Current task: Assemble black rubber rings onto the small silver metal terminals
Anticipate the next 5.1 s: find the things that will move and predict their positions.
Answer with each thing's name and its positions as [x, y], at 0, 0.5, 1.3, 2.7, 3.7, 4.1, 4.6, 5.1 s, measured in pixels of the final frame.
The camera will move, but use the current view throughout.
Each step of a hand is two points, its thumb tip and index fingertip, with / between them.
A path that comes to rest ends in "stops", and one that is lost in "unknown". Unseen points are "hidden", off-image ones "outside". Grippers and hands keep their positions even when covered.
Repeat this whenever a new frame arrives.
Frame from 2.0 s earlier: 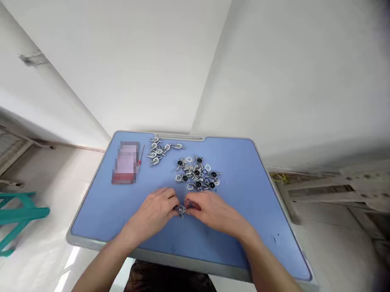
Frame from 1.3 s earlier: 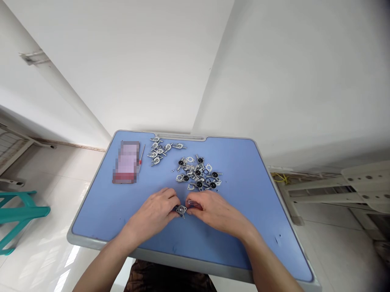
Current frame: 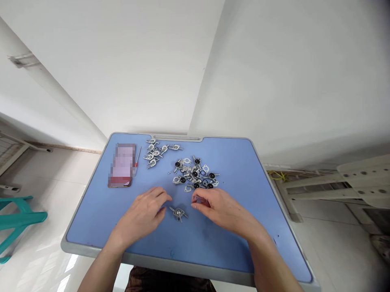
red-handled screwdriver: [201, 201] [209, 180] [206, 177] [198, 188] [194, 206] [192, 208] stops
left hand: [163, 206]/[172, 202] [165, 180]/[172, 174] [163, 175]/[168, 173] [185, 188]/[186, 179] [174, 212]/[178, 206] [177, 219]/[181, 212] stops
right hand: [194, 203]/[197, 208] [202, 180]/[201, 185] [200, 179]/[199, 182] [185, 189]/[186, 191] [187, 208]/[188, 215] [188, 208]/[194, 217] [188, 208]/[192, 217] [187, 207]/[188, 216]

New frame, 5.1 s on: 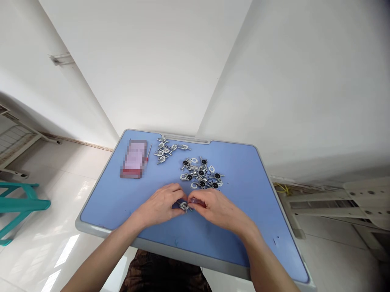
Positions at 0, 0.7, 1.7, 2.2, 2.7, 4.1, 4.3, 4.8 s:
red-handled screwdriver: [197, 202] [206, 195] [205, 197] [203, 198] [199, 194] [200, 201] [197, 198] [201, 199]
right hand: [194, 201]/[194, 209] [200, 195]/[192, 192] [200, 200]/[195, 203] [197, 200]/[193, 203] [195, 196]/[190, 194] [192, 198]/[191, 201] [193, 200]/[187, 199] [195, 200]/[190, 200]

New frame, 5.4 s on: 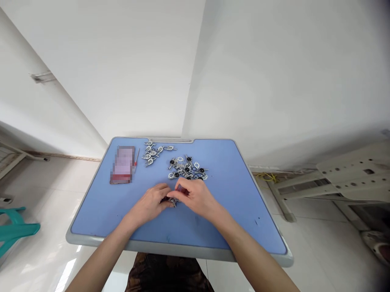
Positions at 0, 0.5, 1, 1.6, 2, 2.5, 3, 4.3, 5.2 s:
silver metal terminal: [173, 201] [171, 192] [172, 194] [173, 192] [174, 193] [172, 192] stops
red-handled screwdriver: [182, 190] [183, 177] [184, 172] [189, 171] [186, 188] [182, 195] [184, 195] [184, 178] [182, 182]
left hand: [174, 202]/[173, 203] [171, 196]/[171, 192] [173, 196]/[172, 192] [173, 193]/[174, 190] [173, 195]/[175, 191] [171, 193]/[173, 190] [171, 193]/[171, 192] [169, 193]/[173, 191] [169, 193]/[174, 192]
right hand: [169, 192]/[179, 196] [171, 178]/[178, 183] [172, 173]/[182, 180] [179, 169]/[187, 178] [184, 191]/[183, 195] [181, 195]/[177, 195] [180, 195]/[180, 196] [186, 178]/[178, 175] [179, 181]/[175, 181]

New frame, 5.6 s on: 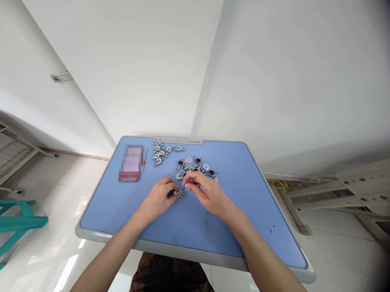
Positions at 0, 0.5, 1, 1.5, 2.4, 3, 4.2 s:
red-handled screwdriver: [192, 183] [191, 184] [189, 185] [187, 186] [185, 184] [187, 185] [202, 172]
right hand: [188, 183]/[184, 183] [189, 184]/[183, 185] [185, 184]/[179, 181] [185, 185]/[176, 181] [183, 186]/[175, 177] [180, 184]/[182, 185] [200, 171]/[195, 164]

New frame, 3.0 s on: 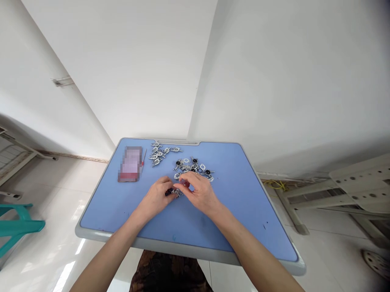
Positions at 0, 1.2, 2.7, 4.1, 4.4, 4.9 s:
red-handled screwdriver: [185, 183] [199, 170] [206, 166] [192, 180] [193, 183] [195, 184]
left hand: [174, 193]/[178, 192] [177, 193]/[178, 190] [173, 171]/[175, 171] [186, 175]/[183, 176] stops
right hand: [177, 183]/[179, 183] [196, 170]/[192, 164] [204, 162]/[199, 160] [184, 178]/[184, 177] [187, 177]/[184, 177] [188, 178]/[184, 177]

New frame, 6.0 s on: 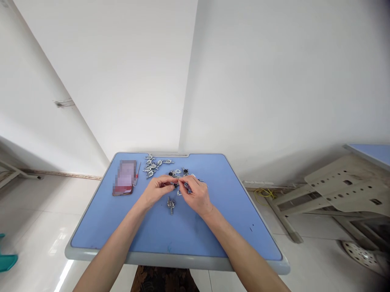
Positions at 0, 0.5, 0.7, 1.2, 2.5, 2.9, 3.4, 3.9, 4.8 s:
silver metal terminal: [171, 204] [170, 206] [173, 208] [169, 202] [171, 198] [169, 197] [169, 195] [170, 195] [166, 192]
red-handled screwdriver: [188, 188] [197, 181] [198, 180] [197, 180] [190, 194] [190, 192] [190, 192] [189, 192] [184, 195]
small silver screw: [179, 180] hidden hidden hidden [176, 198] [176, 196] [175, 194] [175, 194] [170, 194]
left hand: [176, 187]/[180, 181] [168, 209]/[181, 203] [173, 209]/[181, 206] [169, 203]/[173, 199] [166, 201]/[171, 199] [169, 200]/[171, 195] [170, 200]/[171, 193] [170, 198]/[173, 193] [167, 195]/[168, 184]
right hand: [182, 182]/[178, 184] [190, 176]/[188, 178] [191, 176]/[189, 178] [190, 176]/[189, 178] [181, 196]/[181, 198] [179, 194]/[180, 196] [178, 192]/[180, 194] [177, 192]/[179, 195] [174, 195]/[174, 198]

